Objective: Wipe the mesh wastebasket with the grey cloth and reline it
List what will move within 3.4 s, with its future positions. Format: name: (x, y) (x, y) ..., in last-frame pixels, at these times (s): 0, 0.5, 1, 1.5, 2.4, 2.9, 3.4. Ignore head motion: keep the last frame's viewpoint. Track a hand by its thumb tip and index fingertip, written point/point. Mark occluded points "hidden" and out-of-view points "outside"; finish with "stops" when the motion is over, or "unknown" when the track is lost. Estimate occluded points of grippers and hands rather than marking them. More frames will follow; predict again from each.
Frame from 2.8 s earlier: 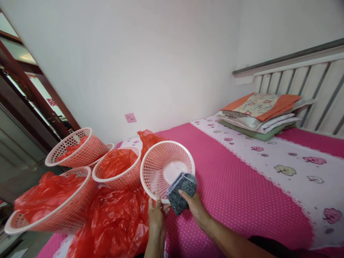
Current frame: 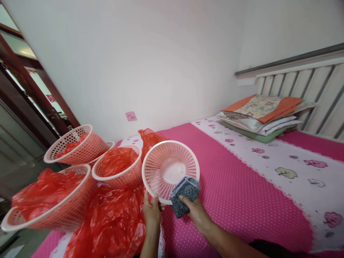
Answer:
pink mesh wastebasket: (171, 172) (172, 172) (174, 170) (171, 175) (164, 187) stops
grey cloth: (184, 196) (185, 195) (193, 182) (184, 194) (177, 211) (171, 222) (194, 222)
left hand: (158, 192)/(149, 188) (162, 193)/(153, 189) (164, 195)/(158, 191) (165, 199)/(163, 198) (177, 197)/(169, 192) (166, 204)/(167, 199) (175, 204)/(176, 197)
right hand: (180, 195)/(180, 192) (180, 194)/(180, 190) (189, 185)/(191, 186) (181, 196)/(181, 194) (178, 221)/(172, 211) (180, 200)/(182, 196) unknown

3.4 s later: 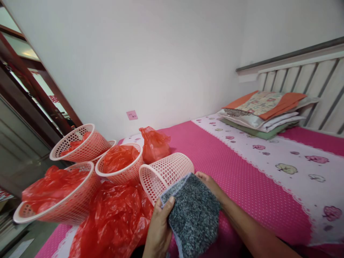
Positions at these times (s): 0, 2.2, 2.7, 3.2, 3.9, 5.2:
pink mesh wastebasket: (166, 176) (166, 176) (166, 176) (166, 176) (174, 175) (170, 179)
grey cloth: (192, 213) (210, 173) (209, 173) (209, 170) (212, 166) (190, 170)

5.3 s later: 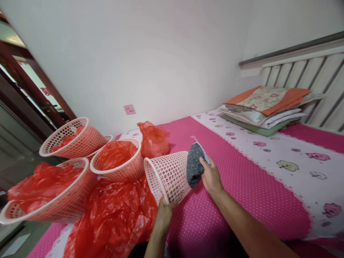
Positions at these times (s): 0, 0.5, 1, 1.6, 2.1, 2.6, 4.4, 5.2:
grey cloth: (196, 164) (174, 176) (176, 178) (178, 178) (189, 179) (189, 188) (194, 197) (194, 181)
left hand: (179, 205)/(182, 187) (182, 202)/(181, 184) (180, 201)/(179, 179) (184, 197)/(181, 183) (178, 190)/(166, 178) (191, 195)/(180, 178) (192, 194)/(185, 180) (173, 190)/(169, 190)
right hand: (198, 157)/(196, 156) (181, 178)/(172, 166) (181, 177)/(178, 167) (177, 180)/(182, 165) (189, 167)/(188, 166) (202, 161)/(188, 169) (193, 189)/(183, 181) (195, 173)/(188, 171)

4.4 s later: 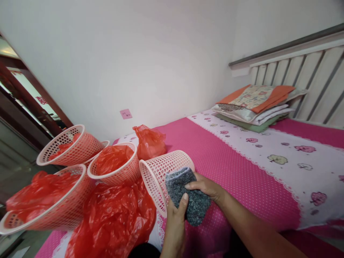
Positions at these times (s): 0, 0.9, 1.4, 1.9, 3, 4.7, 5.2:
pink mesh wastebasket: (165, 177) (165, 177) (167, 177) hidden (169, 184) (173, 177) (174, 179)
grey cloth: (187, 195) (188, 180) (193, 162) (163, 182) (173, 166) (164, 183) (165, 186)
left hand: (184, 191)/(179, 180) (166, 189)/(164, 190) (168, 182)/(164, 178) unknown
right hand: (185, 187)/(177, 180) (187, 172)/(182, 171) (195, 161)/(194, 158) (170, 196)/(158, 185) (178, 175)/(170, 166) (172, 192)/(160, 181) (169, 195)/(158, 184)

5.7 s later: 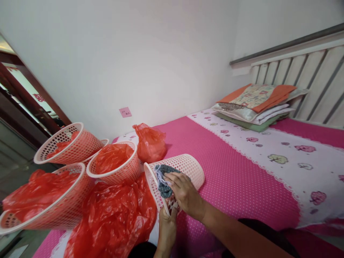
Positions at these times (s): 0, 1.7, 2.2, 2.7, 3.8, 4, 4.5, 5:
grey cloth: (166, 179) (192, 161) (166, 184) (162, 190) (190, 159) (196, 159) (183, 169) (162, 188)
left hand: (180, 200)/(180, 194) (168, 185)/(162, 177) (170, 195)/(169, 190) unknown
right hand: (171, 189)/(161, 178) (194, 169)/(189, 160) (175, 190)/(164, 186) (170, 198)/(158, 189) (195, 167)/(191, 160) (201, 166)/(197, 161) (194, 174)/(183, 170) (170, 193)/(159, 185)

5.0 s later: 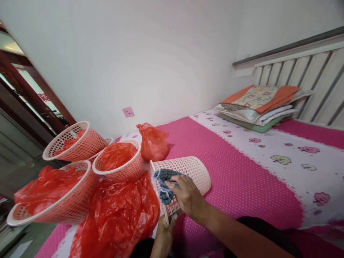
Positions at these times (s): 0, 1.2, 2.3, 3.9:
grey cloth: (167, 184) (202, 161) (167, 189) (205, 167)
left hand: (180, 211)/(183, 202) (173, 189)/(168, 183) (175, 197)/(172, 192) (177, 194)/(173, 190)
right hand: (174, 189)/(163, 182) (205, 169)/(202, 163) (174, 195)/(162, 189) (206, 165)/(204, 161)

